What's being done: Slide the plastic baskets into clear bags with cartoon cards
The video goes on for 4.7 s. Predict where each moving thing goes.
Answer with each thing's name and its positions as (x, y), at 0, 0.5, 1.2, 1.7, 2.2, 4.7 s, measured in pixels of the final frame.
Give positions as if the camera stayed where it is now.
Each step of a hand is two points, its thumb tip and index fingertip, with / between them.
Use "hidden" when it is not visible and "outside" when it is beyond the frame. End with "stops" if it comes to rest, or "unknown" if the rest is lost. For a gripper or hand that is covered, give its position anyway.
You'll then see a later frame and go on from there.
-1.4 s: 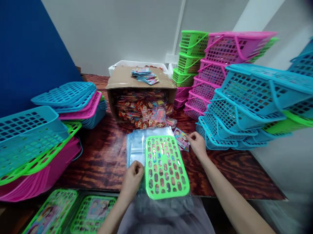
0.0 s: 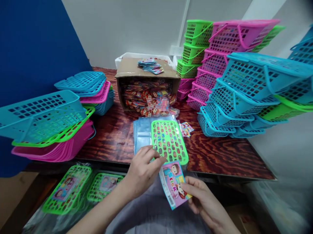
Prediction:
green lidded basket in clear bag: (169, 142) (169, 142) (169, 142) (169, 142) (169, 142) (137, 162)
pink cartoon card: (175, 185) (168, 175) (168, 151) (168, 146) (171, 147) (133, 155)
left hand: (161, 162)/(167, 161) (162, 161)/(168, 161) (161, 162)/(168, 161) (160, 164)/(169, 163) (160, 165)/(168, 162) (120, 166)/(121, 151)
right hand: (179, 183)/(182, 192) (173, 173)/(177, 181) (165, 188)/(164, 168) (160, 164)/(161, 147) (162, 176)/(162, 160) (154, 165)/(156, 156)

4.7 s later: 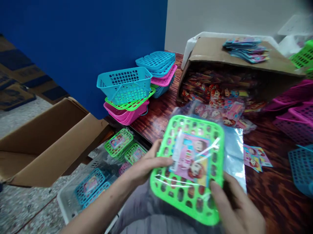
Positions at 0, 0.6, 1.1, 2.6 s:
green lidded basket in clear bag: (188, 166) (128, 168) (135, 158) (134, 153)
pink cartoon card: (191, 158) (129, 165) (135, 156) (136, 153)
left hand: (174, 162)/(171, 143) (124, 172)/(119, 165) (131, 161)/(126, 157) (141, 164)/(141, 156)
right hand: (209, 183)/(210, 171) (156, 188)/(152, 178) (158, 185)/(158, 178) (159, 177)/(158, 174)

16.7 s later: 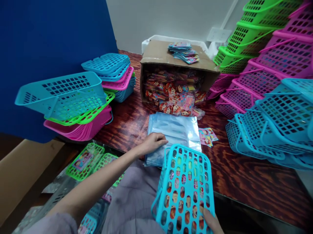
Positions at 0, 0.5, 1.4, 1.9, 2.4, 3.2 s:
left hand: (168, 141)/(164, 145) (168, 140)/(163, 145) (169, 137)/(164, 142) (176, 139)/(171, 138) (168, 138)/(171, 137) (156, 150)/(159, 153)

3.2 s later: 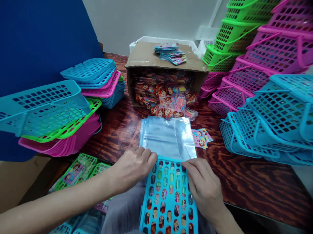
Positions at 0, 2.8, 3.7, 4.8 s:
blue lidded basket: (170, 198) (176, 227) (178, 212) (170, 186)
clear plastic bag: (168, 142) (173, 203) (174, 192) (171, 180)
left hand: (145, 161)/(148, 164) (159, 204)/(161, 180) (157, 208)/(160, 182) (157, 177)/(163, 174)
right hand: (190, 169)/(181, 164) (201, 202)/(181, 193) unknown

